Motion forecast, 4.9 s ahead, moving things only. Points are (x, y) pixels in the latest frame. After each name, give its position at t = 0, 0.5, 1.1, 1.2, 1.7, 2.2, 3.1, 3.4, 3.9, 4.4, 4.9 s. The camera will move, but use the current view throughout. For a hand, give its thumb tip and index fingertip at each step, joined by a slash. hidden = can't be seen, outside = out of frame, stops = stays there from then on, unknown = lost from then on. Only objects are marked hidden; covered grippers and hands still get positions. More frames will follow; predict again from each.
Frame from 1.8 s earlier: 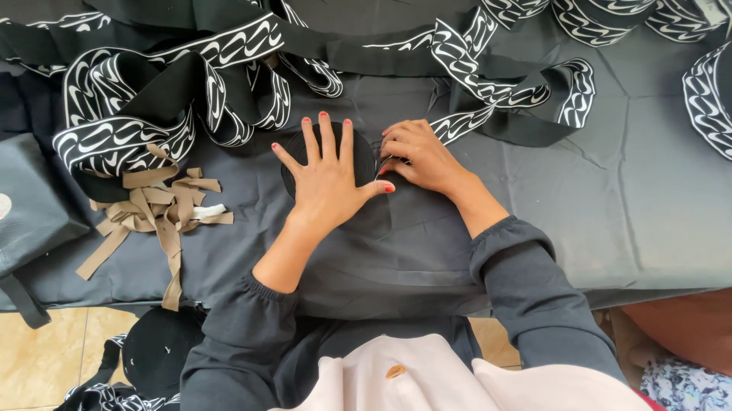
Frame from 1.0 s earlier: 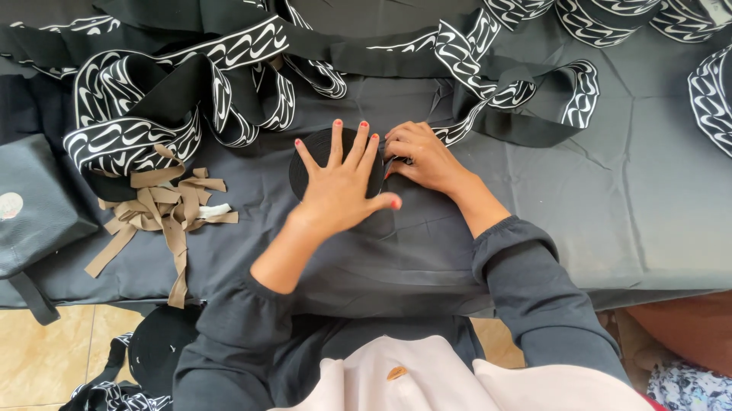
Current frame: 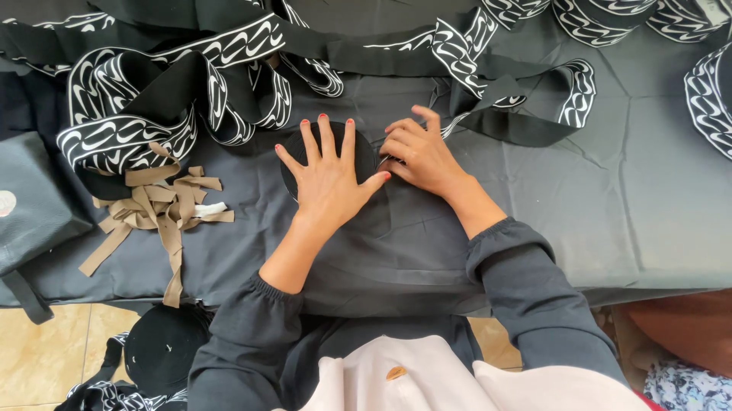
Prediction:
loose black elastic band with white pattern: (462, 66) (458, 67) (458, 69) (457, 70) (458, 71) (460, 73) (452, 71) stops
left hand: (386, 175)/(348, 123) (365, 219)/(380, 150) (398, 178)/(359, 129) (391, 182)/(359, 130) (350, 221)/(369, 156) (380, 194)/(345, 124) (343, 219)/(369, 145) (388, 187)/(355, 126) (378, 186)/(356, 127) (381, 216)/(373, 139) (358, 231)/(376, 148)

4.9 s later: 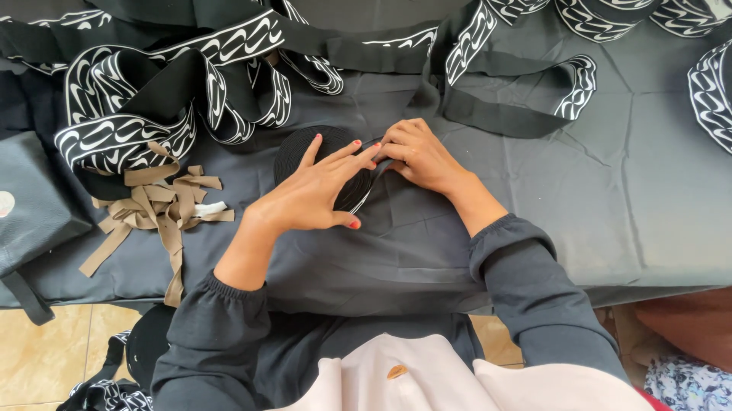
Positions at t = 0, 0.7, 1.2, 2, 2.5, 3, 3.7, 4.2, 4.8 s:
left hand: (359, 230)/(377, 147) (384, 191)/(362, 141) (378, 188)/(351, 138) (374, 190)/(347, 130) (381, 208)/(365, 137) (406, 186)/(381, 135) (390, 192)/(351, 128) (361, 225)/(362, 148) (385, 207)/(360, 134)

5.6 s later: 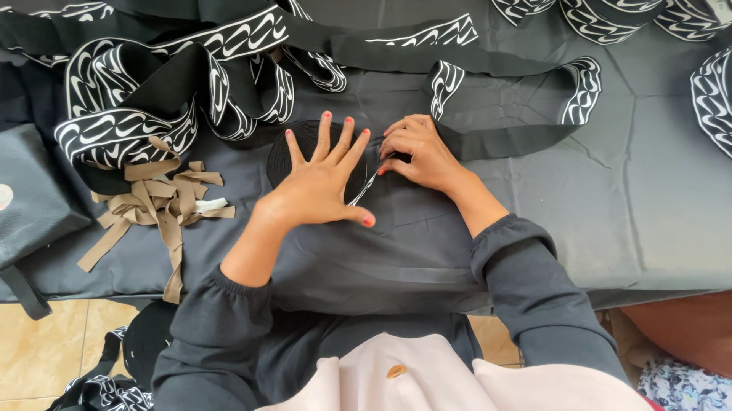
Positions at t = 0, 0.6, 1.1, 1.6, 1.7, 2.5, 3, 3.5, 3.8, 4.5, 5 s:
roll of black elastic band: (318, 167) (317, 166) (326, 169) (327, 168) (327, 169) (346, 166) (347, 165) (349, 164) (347, 160) (337, 155) (338, 155)
left hand: (373, 223)/(362, 133) (370, 159)/(342, 120) (379, 204)/(366, 135) (385, 209)/(363, 132) (391, 206)/(360, 133) (368, 211)/(394, 159) (399, 187)/(371, 122) (375, 207)/(397, 145) (388, 217)/(392, 137) (370, 199)/(390, 140) (378, 191)/(399, 143)
right hand: (376, 169)/(381, 160) (376, 166)/(384, 160) (380, 159)/(385, 153) (378, 163)/(385, 154) (378, 164)/(385, 154) (397, 148)/(396, 144) (395, 151)/(397, 144) (403, 151)/(405, 144) (400, 151)/(402, 144) (397, 156)/(397, 150) (397, 154)/(396, 146)

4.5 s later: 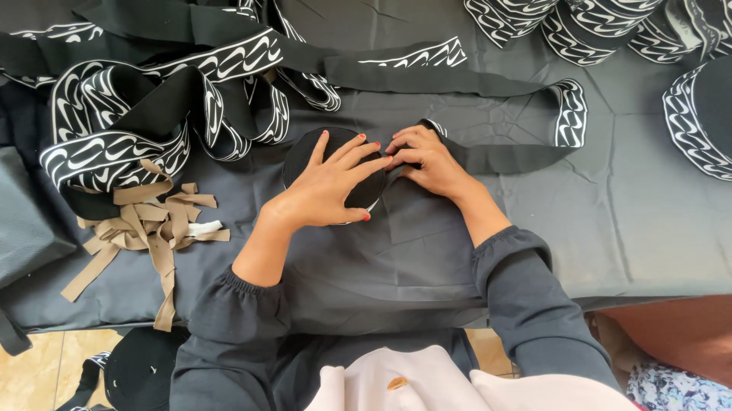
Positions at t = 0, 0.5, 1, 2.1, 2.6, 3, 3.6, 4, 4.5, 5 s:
left hand: (368, 218)/(386, 159) (376, 210)/(396, 162) (392, 211)/(380, 140) (389, 190)/(352, 128) (358, 223)/(372, 151) (370, 229)/(378, 148) (376, 213)/(374, 131) (399, 198)/(360, 133) (361, 220)/(383, 160) (399, 191)/(388, 147)
right hand: (392, 173)/(393, 168) (392, 171)/(391, 164) (394, 169)/(396, 159) (388, 161)/(392, 151) (386, 165)/(392, 160) (385, 164)/(393, 157) (384, 169)/(390, 160) (385, 171)/(390, 162) (388, 181)/(392, 173) (389, 182)/(390, 175)

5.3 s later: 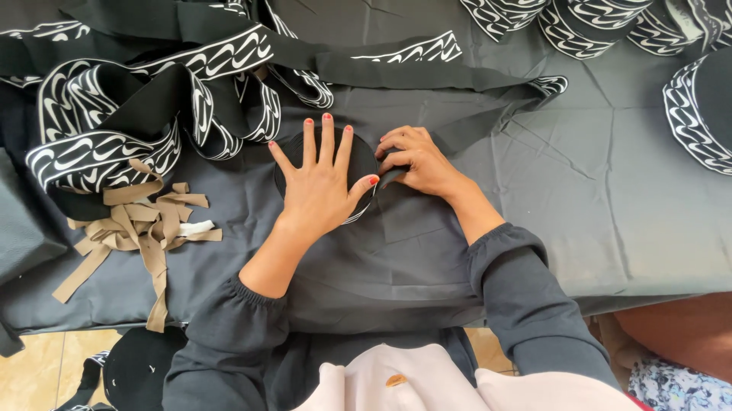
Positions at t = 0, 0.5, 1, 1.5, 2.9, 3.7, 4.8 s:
left hand: (375, 176)/(346, 129) (377, 209)/(362, 138) (365, 223)/(378, 158) (386, 202)/(343, 135) (391, 206)/(358, 142) (378, 206)/(344, 137) (374, 208)/(378, 143)
right hand: (380, 186)/(382, 173) (387, 182)/(390, 170) (383, 161)/(386, 156) (383, 165)/(386, 156) (383, 173)/(388, 163) (381, 179)/(383, 172) (388, 191)/(391, 175)

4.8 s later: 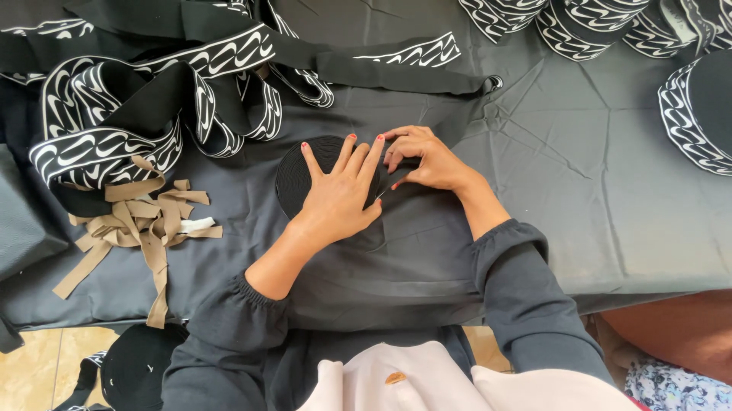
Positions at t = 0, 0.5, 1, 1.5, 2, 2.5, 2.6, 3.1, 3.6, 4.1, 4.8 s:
loose black elastic band with white pattern: (435, 80) (429, 87) (427, 88) (423, 88) (420, 89) (415, 87) (417, 86) (417, 83) (415, 84) (406, 78) (397, 78)
left hand: (374, 205)/(379, 141) (372, 219)/(387, 147) (387, 217)/(370, 125) (366, 220)/(369, 135) (363, 228)/(378, 145) (374, 234)/(378, 142) (376, 224)/(358, 131) (361, 230)/(366, 138) (368, 222)/(366, 148) (388, 204)/(355, 130) (350, 235)/(373, 154)
right hand: (388, 188)/(392, 173) (385, 156)/(390, 158) (382, 158)/(386, 154) (381, 171)/(385, 160) (388, 167)/(385, 158) (377, 165)/(383, 158) (378, 166)/(382, 157) (379, 168)/(381, 161) (381, 163)/(386, 156) (382, 162)/(382, 156) (389, 179)/(384, 169)

